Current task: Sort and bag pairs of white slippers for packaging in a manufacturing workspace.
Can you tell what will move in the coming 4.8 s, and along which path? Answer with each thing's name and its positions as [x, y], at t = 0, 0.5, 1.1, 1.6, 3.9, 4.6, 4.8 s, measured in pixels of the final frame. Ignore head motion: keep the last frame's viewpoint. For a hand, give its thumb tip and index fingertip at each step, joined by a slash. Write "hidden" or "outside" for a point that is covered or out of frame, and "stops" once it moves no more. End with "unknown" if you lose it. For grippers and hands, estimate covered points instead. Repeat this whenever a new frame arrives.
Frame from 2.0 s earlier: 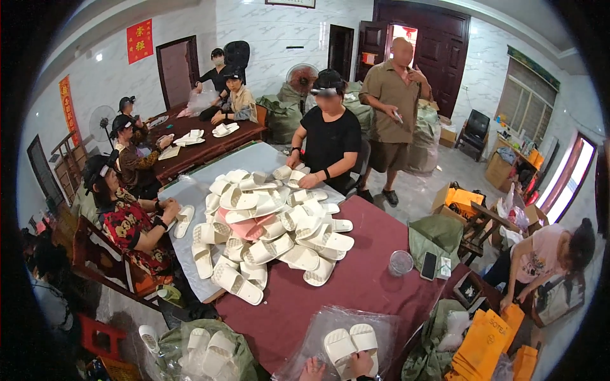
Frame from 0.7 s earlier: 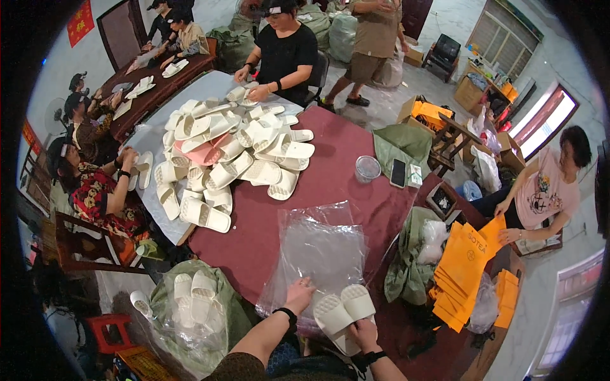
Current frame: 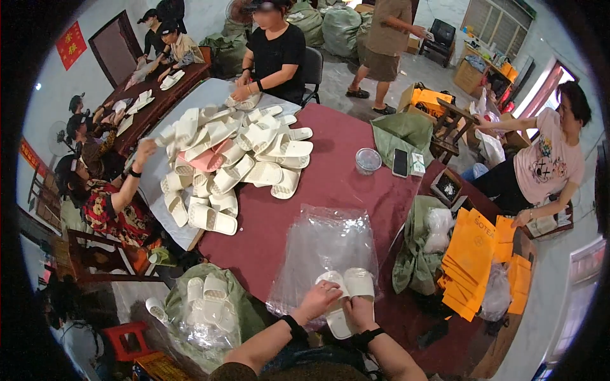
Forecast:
pair of white slippers: [347, 298] [337, 285] [332, 275] [326, 267] [194, 311] [199, 299] [199, 299]
clear plastic bag: [329, 262] [328, 257] [330, 263] [326, 267] [197, 317] [196, 302] [196, 302]
left hand: [337, 299]/[342, 292] [335, 303]/[339, 298] [341, 318]/[344, 318] [308, 296]/[301, 291] [228, 341]/[219, 347] [221, 231]/[206, 234] [216, 228]/[209, 230]
right hand: [345, 302]/[351, 305] [337, 296]/[342, 295] [335, 283]/[338, 284] [320, 320]/[319, 308] [340, 280]/[347, 264] [323, 285]/[342, 270] [319, 287]/[342, 270]

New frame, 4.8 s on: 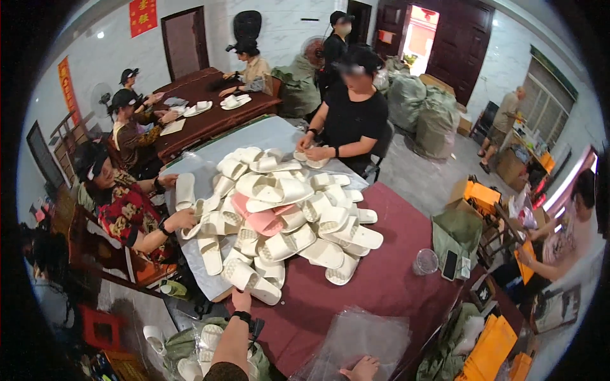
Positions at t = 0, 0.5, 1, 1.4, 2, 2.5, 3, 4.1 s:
pair of white slippers: [255, 279] [245, 281] [311, 344] [368, 359] [372, 357] [386, 355] outside outside
left hand: [248, 287]/[238, 285] [220, 279]/[214, 274] [262, 330]/[260, 316] [341, 356]/[339, 347] [336, 378]/[335, 359] outside/[343, 372] outside/[338, 364] [337, 372]/[341, 366]
right hand: [343, 370]/[369, 358] [339, 368]/[368, 355] [345, 370]/[368, 356] [394, 360]/[383, 357] [356, 362]/[373, 358] [384, 357]/[388, 354] outside/[413, 376] outside

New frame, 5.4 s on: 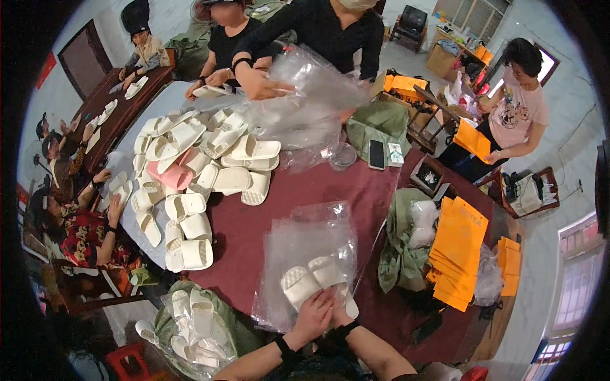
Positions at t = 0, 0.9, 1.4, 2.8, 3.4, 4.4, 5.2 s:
pair of white slippers: [317, 287] [357, 298] [383, 304] [298, 267] [292, 274] [191, 328] [191, 328]
clear plastic bag: [313, 262] [362, 284] [385, 293] [298, 270] [290, 281] [191, 336] [191, 336]
left hand: [330, 310]/[332, 299] [304, 344]/[302, 333] [272, 267]/[239, 247] [281, 303]/[292, 303] [279, 305]/[279, 305] [203, 376]/[193, 380] [204, 262]/[185, 254]
right hand: [323, 295]/[322, 289] [344, 296]/[352, 288] [380, 308]/[387, 298] [299, 299]/[298, 283] [310, 305]/[307, 295] [309, 297]/[313, 271] [311, 300]/[318, 274]

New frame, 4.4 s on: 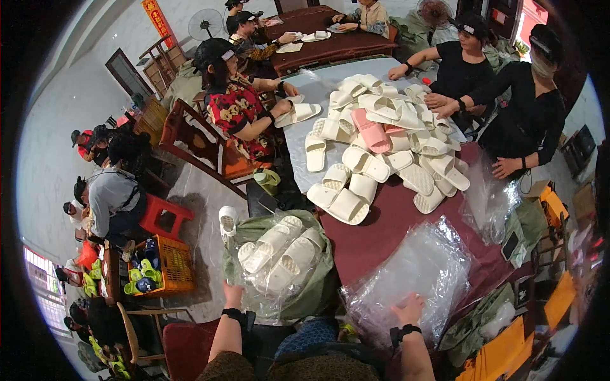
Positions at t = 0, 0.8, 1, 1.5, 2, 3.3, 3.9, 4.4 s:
pair of white slippers: [340, 202] [351, 206] [359, 200] [415, 259] [421, 294] [421, 305] [442, 339] [405, 343]
left hand: [245, 282]/[231, 276] [354, 215]/[342, 196] [364, 199]/[362, 197] [410, 256]/[412, 252] [393, 298]/[397, 279] [364, 311]/[383, 295] [380, 312]/[391, 302] [397, 300]/[404, 290]
right hand: [395, 309]/[417, 294] [394, 313]/[418, 300] [394, 312]/[417, 300] [407, 305]/[421, 297] [430, 316]/[433, 314] [413, 309]/[421, 310] [446, 347]/[448, 342] [400, 353]/[407, 348]

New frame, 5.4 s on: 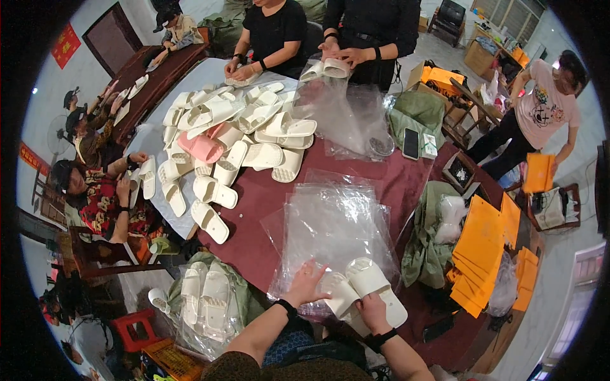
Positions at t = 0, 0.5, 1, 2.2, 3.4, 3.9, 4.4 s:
pair of white slippers: [362, 295] [359, 286] [353, 277] [339, 249] [319, 248] [321, 255] [224, 288]
clear plastic bag: [334, 248] [339, 249] [361, 246] [335, 255] [319, 256] [322, 257] [222, 293]
left hand: [329, 286]/[327, 265] [346, 290]/[350, 273] [347, 296]/[352, 277] [322, 293]/[325, 296] [294, 264]/[296, 261] [315, 269]/[310, 259] [221, 310]/[220, 295]
right hand: [357, 304]/[362, 298] [352, 296]/[358, 291] [342, 287]/[346, 282] [346, 255]/[350, 257] [337, 310]/[334, 302] [356, 265]/[360, 259] [360, 260]/[363, 254]

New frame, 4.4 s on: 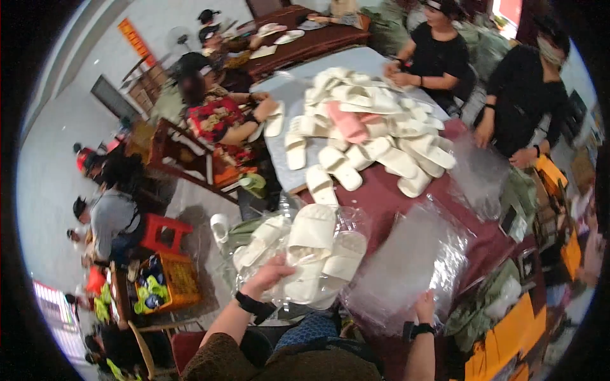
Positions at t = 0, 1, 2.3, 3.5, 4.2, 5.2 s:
pair of white slippers: [319, 255] [263, 257] [265, 266] stops
clear plastic bag: [317, 259] [262, 262] [263, 268] stops
pair of white slippers: [332, 179] [332, 179] [406, 243] [421, 277] [420, 282] hidden
chair with red back and black seat: [205, 349] [205, 349] [205, 349] [205, 349] [205, 349] outside
left hand: [293, 271]/[297, 257] [285, 265]/[259, 238] [361, 274]/[373, 270] [365, 303]/[371, 287] [237, 362]/[222, 355] [188, 364]/[183, 364]
right hand: [422, 294]/[426, 291] [421, 294]/[425, 292] [424, 293]/[427, 292] [401, 295]/[419, 287] [401, 280]/[413, 272] [305, 292]/[307, 286]

